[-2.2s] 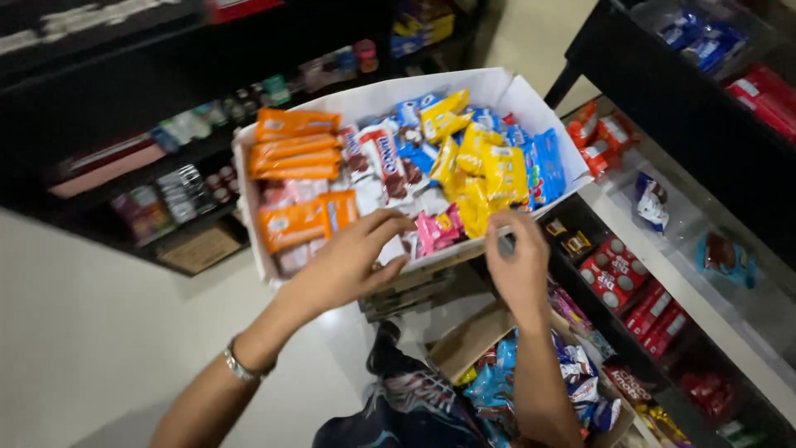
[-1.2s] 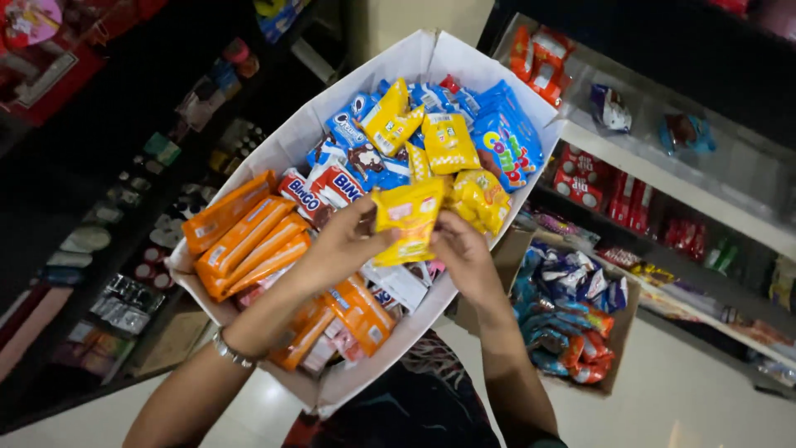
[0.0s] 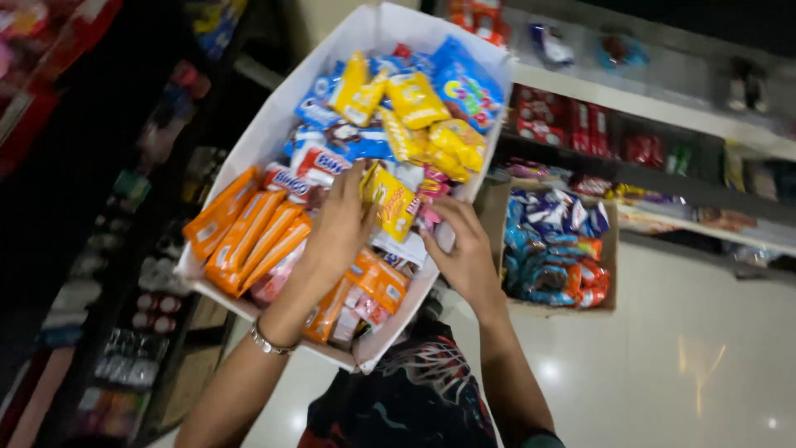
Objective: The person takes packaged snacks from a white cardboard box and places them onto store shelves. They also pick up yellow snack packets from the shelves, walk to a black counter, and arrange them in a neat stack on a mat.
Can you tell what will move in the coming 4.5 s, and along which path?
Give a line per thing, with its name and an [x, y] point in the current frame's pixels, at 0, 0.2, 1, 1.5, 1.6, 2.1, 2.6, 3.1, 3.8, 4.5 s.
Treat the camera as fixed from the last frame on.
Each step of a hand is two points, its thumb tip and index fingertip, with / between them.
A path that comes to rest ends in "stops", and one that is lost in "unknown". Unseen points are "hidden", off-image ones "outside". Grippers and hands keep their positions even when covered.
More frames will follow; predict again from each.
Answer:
yellow cheese cake packet: [392, 203] [416, 202] hidden hidden hidden hidden hidden hidden hidden hidden
left hand: [375, 202]/[359, 158] [488, 224]/[500, 189] outside outside outside outside outside outside outside outside
right hand: [423, 233]/[432, 206] [494, 252]/[504, 239] outside outside outside outside outside outside outside outside

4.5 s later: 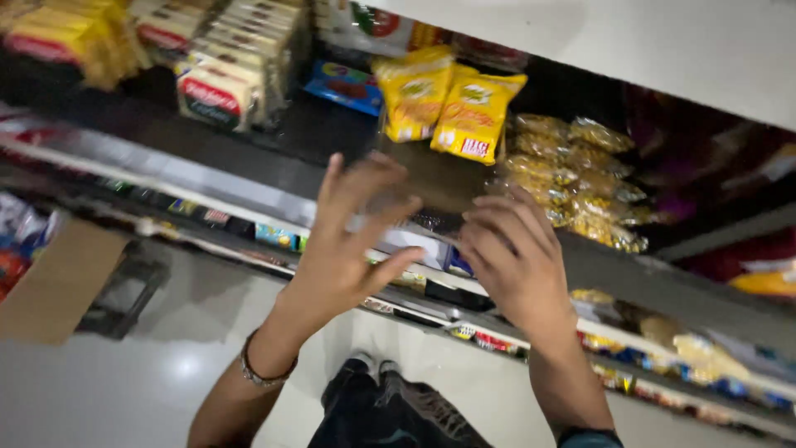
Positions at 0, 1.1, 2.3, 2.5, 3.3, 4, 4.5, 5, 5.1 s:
clear plastic tray: [435, 172] [284, 433] outside outside outside outside outside outside outside
yellow cheese cake packet: [412, 95] [167, 431] outside outside outside outside outside outside outside
yellow cheese cake packet: [476, 115] [235, 406] outside outside outside outside outside outside outside
left hand: [423, 252]/[416, 216] outside outside outside outside outside outside outside outside
right hand: [459, 247]/[468, 232] outside/[282, 400] outside outside outside outside outside outside outside

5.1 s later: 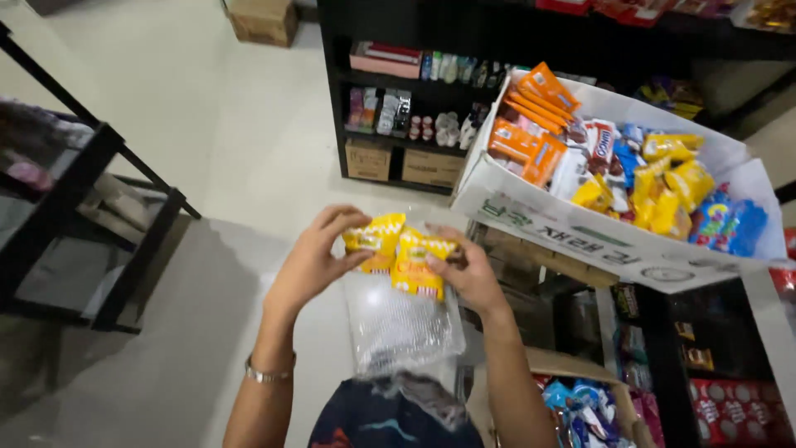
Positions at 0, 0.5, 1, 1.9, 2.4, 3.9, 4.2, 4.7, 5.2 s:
clear plastic tray: [402, 302] [350, 136] outside outside outside outside outside stops
yellow cheese cake packet: [374, 241] [328, 117] outside outside outside outside outside stops
yellow cheese cake packet: [422, 263] [373, 142] outside outside outside outside outside outside outside
left hand: [370, 258]/[368, 220] [327, 130]/[315, 97] [335, 4]/outside outside outside outside outside outside outside
right hand: [430, 264]/[429, 240] [383, 150]/[385, 129] [379, 20]/[376, 3] outside outside outside outside outside outside

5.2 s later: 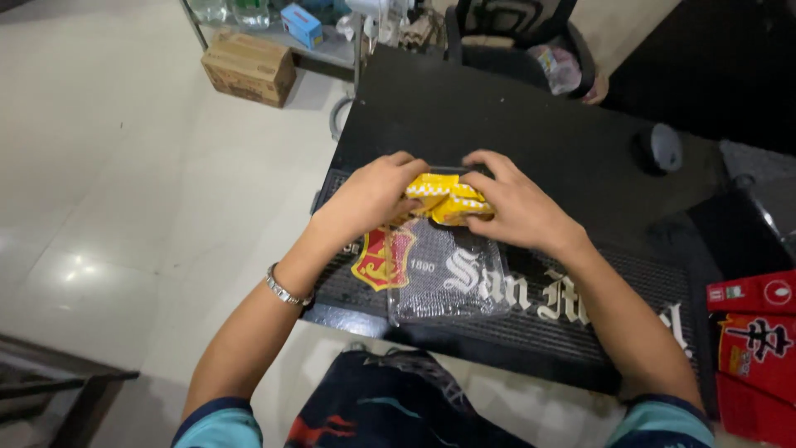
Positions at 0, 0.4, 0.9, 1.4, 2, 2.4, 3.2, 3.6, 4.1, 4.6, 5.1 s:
yellow cheese cake packet: [427, 194] [433, 190] [434, 181] [432, 179] [427, 182] [427, 180] [425, 153] stops
yellow cheese cake packet: [463, 202] [468, 195] [472, 198] [470, 197] [471, 197] [473, 192] [475, 167] stops
left hand: [418, 207]/[424, 171] [427, 202]/[432, 170] [433, 198]/[435, 155] [432, 179]/[428, 145] [432, 170]/[430, 149] [420, 172]/[429, 155] [476, 290]/[487, 257] outside outside outside outside
right hand: [470, 226]/[464, 181] [469, 212]/[468, 176] [471, 211]/[470, 169] [466, 204]/[471, 174] [465, 201]/[472, 158] [472, 200]/[467, 168] [553, 332]/[582, 315] outside outside outside outside

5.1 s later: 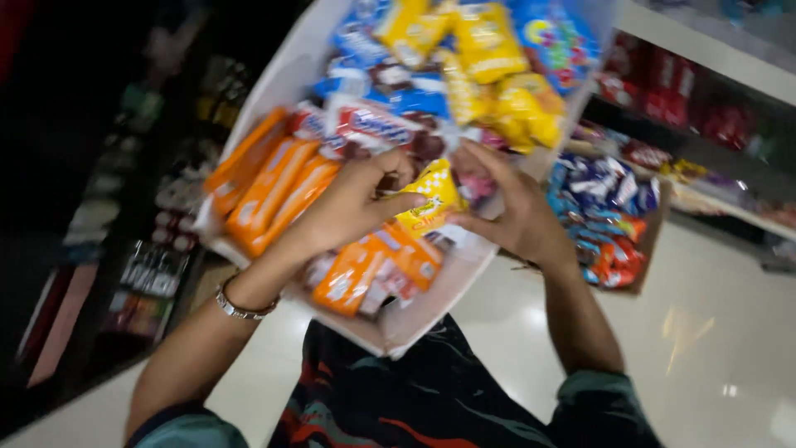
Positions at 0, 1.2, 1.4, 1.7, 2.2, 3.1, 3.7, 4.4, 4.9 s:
yellow cheese cake packet: [427, 199] outside outside outside outside outside stops
left hand: [419, 203]/[401, 192] outside outside outside outside outside [290, 437]/[295, 421] [457, 319]/[472, 284] [481, 262]/[481, 208]
right hand: [453, 215]/[466, 143] outside outside outside outside outside [400, 433]/[400, 427] [532, 262]/[551, 233] [536, 138]/[546, 90]

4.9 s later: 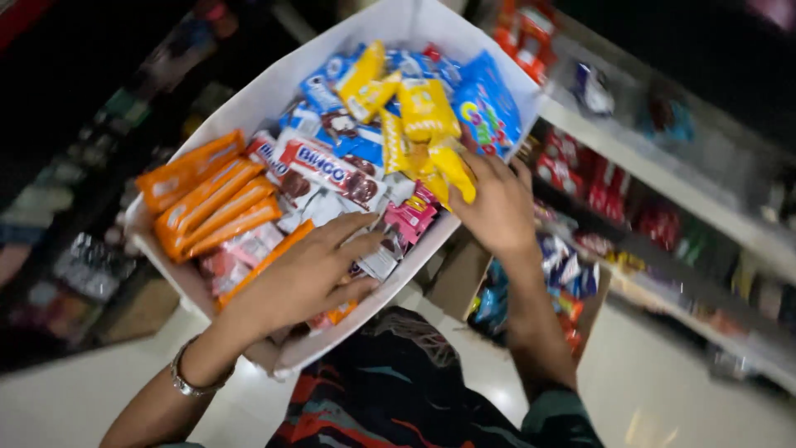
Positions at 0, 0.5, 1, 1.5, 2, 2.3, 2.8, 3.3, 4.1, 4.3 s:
yellow cheese cake packet: [453, 171] [262, 309] outside outside outside outside outside outside outside outside
left hand: [373, 290]/[381, 240] [246, 328]/[262, 302] outside outside outside outside outside outside outside outside
right hand: [451, 193]/[461, 153] [320, 337]/[311, 267] [183, 442]/[175, 428] outside outside outside outside outside outside outside

